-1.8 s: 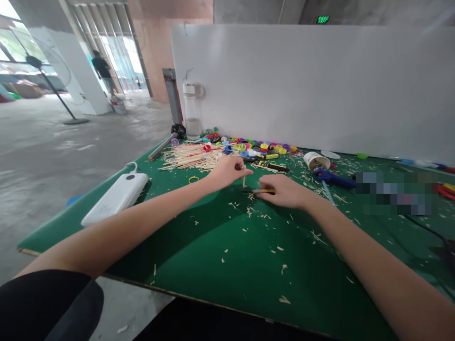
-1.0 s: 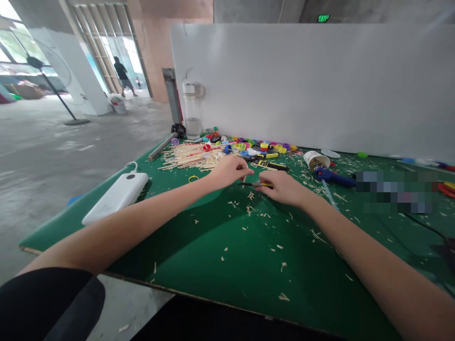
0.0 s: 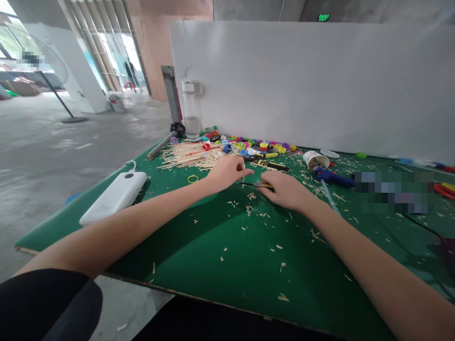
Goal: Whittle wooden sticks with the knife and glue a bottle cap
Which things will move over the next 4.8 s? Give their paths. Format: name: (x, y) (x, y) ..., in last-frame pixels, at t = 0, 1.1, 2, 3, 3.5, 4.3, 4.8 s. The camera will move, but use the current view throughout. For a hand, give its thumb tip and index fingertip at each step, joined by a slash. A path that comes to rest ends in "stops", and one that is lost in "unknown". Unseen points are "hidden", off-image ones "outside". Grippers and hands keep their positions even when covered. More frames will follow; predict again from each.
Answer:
left hand: (252, 171)/(238, 175) (249, 171)/(240, 174) (245, 168)/(253, 169) (248, 171)/(255, 174) (247, 171)/(254, 177) (245, 169)/(246, 175) (250, 170)/(249, 178)
right hand: (259, 188)/(267, 189) (258, 193)/(268, 191) (261, 189)/(270, 190) (254, 189)/(260, 188) (265, 195)/(277, 192) (262, 190)/(270, 190) (255, 188)/(263, 187)

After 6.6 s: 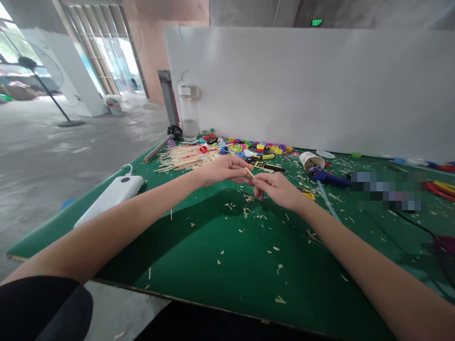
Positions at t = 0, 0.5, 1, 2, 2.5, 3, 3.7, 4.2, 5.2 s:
yellow utility knife: (277, 190) (277, 189) (273, 185) (267, 192) (265, 191) (264, 191) (262, 190) (261, 190) (265, 194)
short wooden stick: (251, 174) (251, 179) (243, 186) (240, 183) (241, 181) (240, 181) (239, 179) (242, 183) (242, 184)
left hand: (248, 173)/(252, 172) (252, 172)/(248, 175) (247, 177)/(245, 184) (246, 174)/(242, 179) (247, 175)/(241, 179) (244, 175)/(247, 179) (244, 172)/(246, 177) (247, 179)/(248, 181) (246, 179)/(244, 185)
right hand: (253, 181)/(257, 194) (250, 183)/(249, 192) (269, 187)/(265, 182) (260, 198)/(265, 193) (259, 194)/(260, 193) (258, 193)/(260, 192) (254, 191)/(259, 191) (250, 192)/(255, 192) (259, 195)/(264, 197)

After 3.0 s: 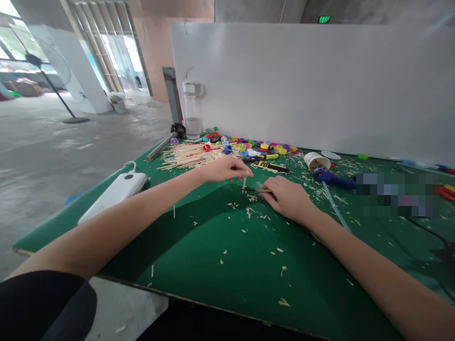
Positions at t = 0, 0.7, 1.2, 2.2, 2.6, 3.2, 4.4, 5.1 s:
left hand: (249, 175)/(252, 179) (249, 172)/(250, 177) (251, 179)/(253, 181) (251, 179)/(248, 184) (253, 184)/(260, 186) (253, 181)/(248, 181) (253, 182)/(257, 187) (251, 182)/(249, 183)

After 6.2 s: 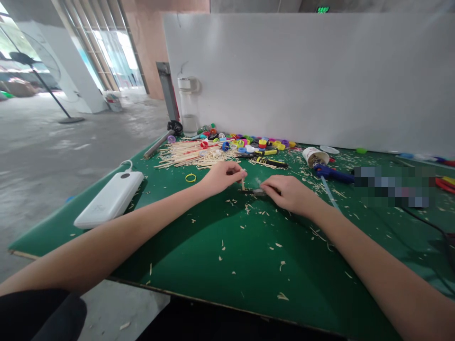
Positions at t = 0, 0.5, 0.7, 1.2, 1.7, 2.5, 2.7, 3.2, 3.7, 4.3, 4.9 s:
short wooden stick: (242, 183) (242, 182) (243, 181) (245, 182) (246, 183) (244, 180) (246, 184) (252, 183) (244, 179) (248, 183) (245, 183)
left hand: (247, 174)/(243, 180) (245, 174)/(243, 181) (246, 174)/(243, 181) (250, 176)/(244, 183) (248, 176)/(251, 184) (249, 175)/(241, 180) (252, 178)/(248, 184) (251, 179)/(255, 186) (251, 178)/(240, 181) (251, 178)/(251, 185) (251, 180)/(245, 182)
right hand: (262, 189)/(260, 193) (259, 193)/(258, 192) (260, 189)/(261, 189) (259, 190)/(263, 190) (255, 190)/(259, 190) (256, 188)/(261, 189) (256, 190)/(260, 191) (253, 193)/(257, 191) (257, 189)/(261, 189) (253, 190)/(257, 190) (255, 192)/(259, 192)

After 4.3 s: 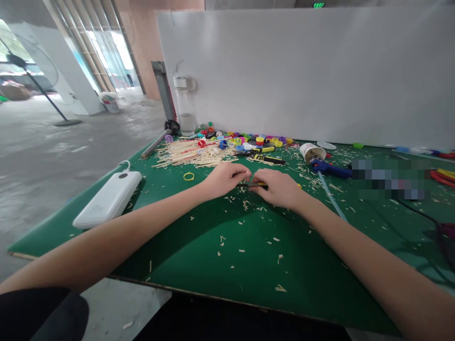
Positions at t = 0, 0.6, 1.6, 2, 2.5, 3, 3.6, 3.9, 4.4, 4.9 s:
left hand: (248, 174)/(249, 182) (249, 176)/(243, 179) (246, 174)/(246, 182) (248, 176)/(252, 183) (248, 175)/(239, 179) (248, 175)/(247, 182) (251, 178)/(251, 184) (248, 175)/(244, 179) stops

